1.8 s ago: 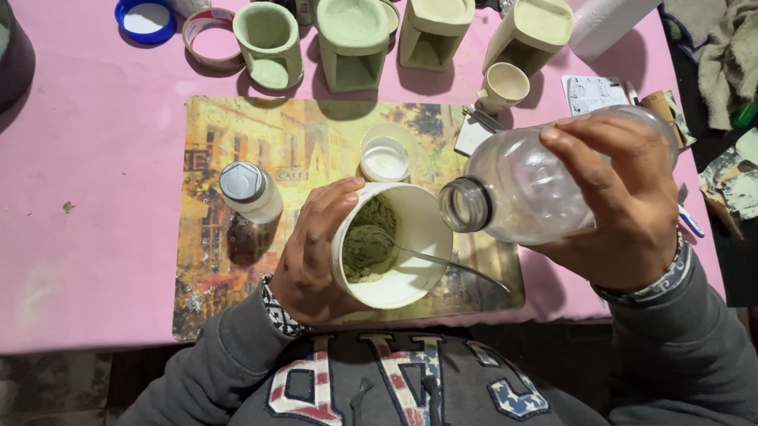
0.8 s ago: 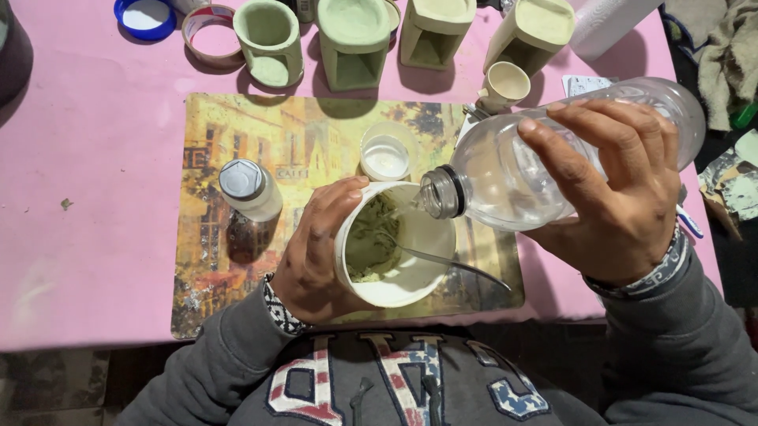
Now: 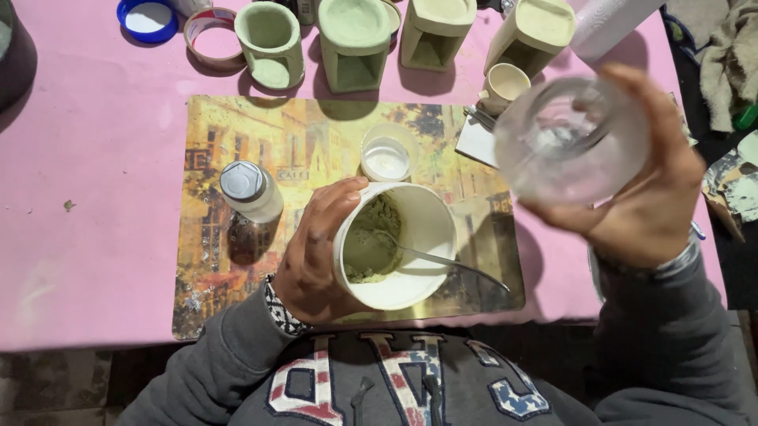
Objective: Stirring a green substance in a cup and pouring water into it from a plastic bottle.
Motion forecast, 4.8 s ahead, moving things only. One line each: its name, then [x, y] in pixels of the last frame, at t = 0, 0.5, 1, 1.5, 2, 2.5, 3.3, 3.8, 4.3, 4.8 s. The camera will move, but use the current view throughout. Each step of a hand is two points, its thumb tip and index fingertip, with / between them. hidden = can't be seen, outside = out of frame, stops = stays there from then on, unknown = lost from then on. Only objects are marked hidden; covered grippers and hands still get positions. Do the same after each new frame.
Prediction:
large clear plastic bottle: [573, 142] [638, 62] [616, 65] [613, 74] stops
large white plastic mixing cup: [392, 245] [389, 244] [385, 239] [389, 242] [377, 251] [377, 253] [384, 252] [386, 255] [387, 252] [383, 248]
metal spoon: [436, 259] [434, 257] [436, 253] [411, 265] [399, 246] [409, 279] [394, 291] [386, 281] [408, 235] [404, 254]
left hand: [403, 294]/[352, 197] [403, 291]/[350, 198] [397, 265]/[343, 195] [406, 281]/[358, 211] [394, 278]/[346, 217] [399, 295]/[341, 223] [404, 289]/[355, 222] [407, 303]/[364, 227] [408, 301]/[368, 227] [405, 286]/[358, 221]
right hand: [523, 204]/[602, 67] [609, 82]/[700, 22] [595, 94]/[685, 52] [437, 316]/[429, 275] [425, 277]/[411, 249] [437, 286]/[427, 271] [422, 305]/[413, 292] [421, 310]/[399, 282] [441, 274]/[420, 241] [436, 268]/[424, 253]

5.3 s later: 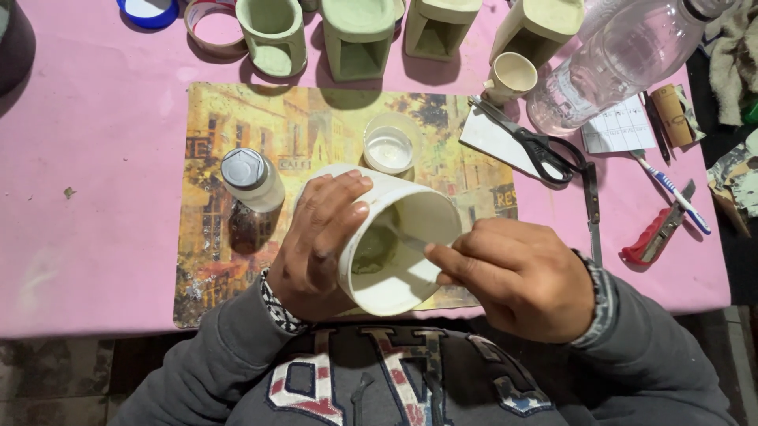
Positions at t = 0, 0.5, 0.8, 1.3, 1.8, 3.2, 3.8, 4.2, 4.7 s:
metal spoon: [413, 243] [411, 254] [403, 255] [415, 239] [419, 247] [399, 270] [424, 236] [428, 225] [416, 266]
right hand: [450, 277]/[432, 245] [439, 261]/[431, 252] [433, 283]/[422, 256] [457, 267]/[436, 242] [457, 276]/[438, 250] [438, 297]/[417, 269] [454, 255]/[445, 238] [456, 233]/[446, 223] [444, 272]/[432, 252]

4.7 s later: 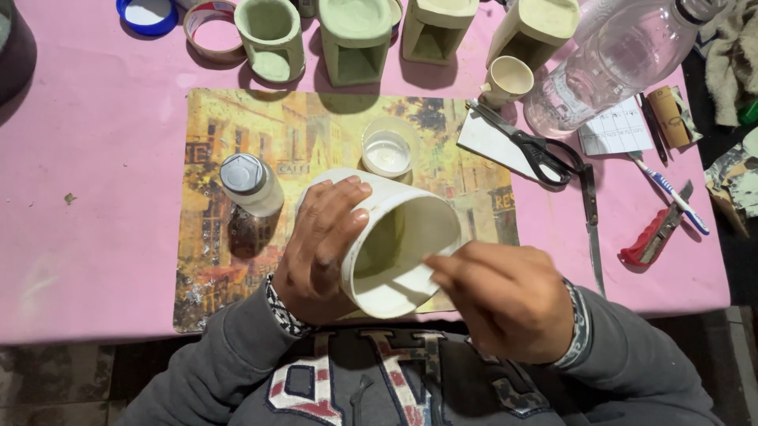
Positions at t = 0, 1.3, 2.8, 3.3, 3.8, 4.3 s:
metal spoon: [413, 267] [408, 223] [409, 235] [401, 261] [406, 225] [394, 263]
left hand: [404, 277]/[357, 216] [394, 271]/[359, 221] [397, 269]/[377, 223] [387, 266]/[371, 220] [391, 266]/[359, 213] [397, 272]/[374, 220]
right hand: [441, 273]/[429, 254] [441, 262]/[420, 228] [433, 262]/[420, 236] [440, 281]/[418, 262] [432, 250]/[425, 227] [427, 284]/[406, 262]

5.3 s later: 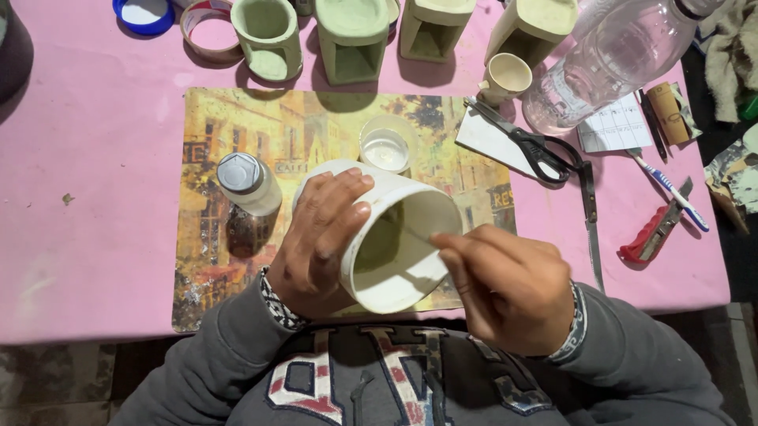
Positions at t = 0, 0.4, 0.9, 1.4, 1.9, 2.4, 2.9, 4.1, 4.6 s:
metal spoon: [418, 235] [406, 232] [383, 239] [407, 213] [404, 252] [411, 220] [404, 257] [404, 239] [416, 238]
left hand: [400, 270]/[361, 209] [407, 276]/[359, 219] [404, 274]/[346, 223] [383, 256]/[343, 217] [380, 249]/[351, 220] [384, 251]/[360, 214] [382, 252]/[356, 212] [395, 266]/[366, 215] [394, 263]/[355, 209]
right hand: [448, 250]/[438, 233] [424, 233]/[410, 225] [406, 261]/[394, 240] [444, 252]/[423, 219] [442, 266]/[424, 250] [449, 259]/[422, 228] [439, 289]/[418, 261] [438, 254]/[421, 234] [449, 239]/[436, 232]

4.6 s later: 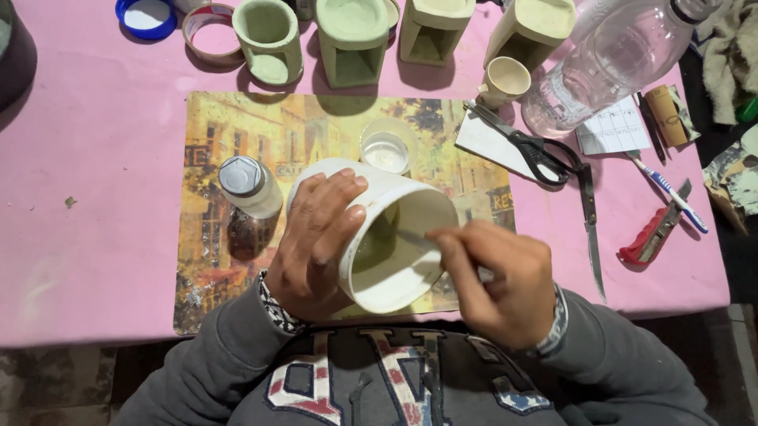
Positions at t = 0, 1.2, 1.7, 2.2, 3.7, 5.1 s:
metal spoon: [416, 239] [410, 228] [425, 223] [408, 239] [409, 213] [434, 227]
left hand: [394, 264]/[355, 210] [400, 262]/[350, 208] [401, 262]/[349, 207] [398, 264]/[349, 205] [399, 266]/[374, 201] [383, 244]/[352, 207]
right hand: [449, 240]/[436, 233] [437, 245]/[426, 222] [460, 228]/[446, 223] [436, 260]/[429, 240] [472, 240]/[426, 215] [458, 251]/[458, 233]

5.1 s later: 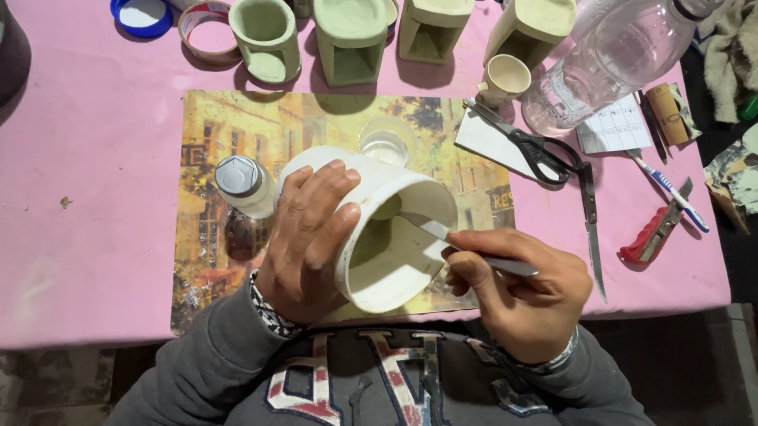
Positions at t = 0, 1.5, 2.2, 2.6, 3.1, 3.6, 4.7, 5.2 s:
large white plastic mixing cup: [367, 226] [376, 229] [380, 229] [379, 231] [378, 231] [377, 232] [376, 233] [388, 239]
metal spoon: [434, 228] [414, 235] [418, 234] [414, 237] [422, 243] [413, 220] [414, 233] [397, 254]
left hand: [382, 246]/[350, 209] [396, 260]/[346, 214] [394, 253]/[363, 218] [392, 255]/[361, 217] [391, 255]/[363, 217] [394, 257]/[360, 218] [393, 261]/[353, 220] [405, 275]/[373, 221]
right hand: [458, 253]/[458, 234] [459, 262]/[436, 240] [450, 252]/[438, 235] [447, 262]/[433, 242] [454, 247]/[439, 235] [456, 254]/[429, 228] [462, 265]/[431, 239] [450, 268]/[416, 255]

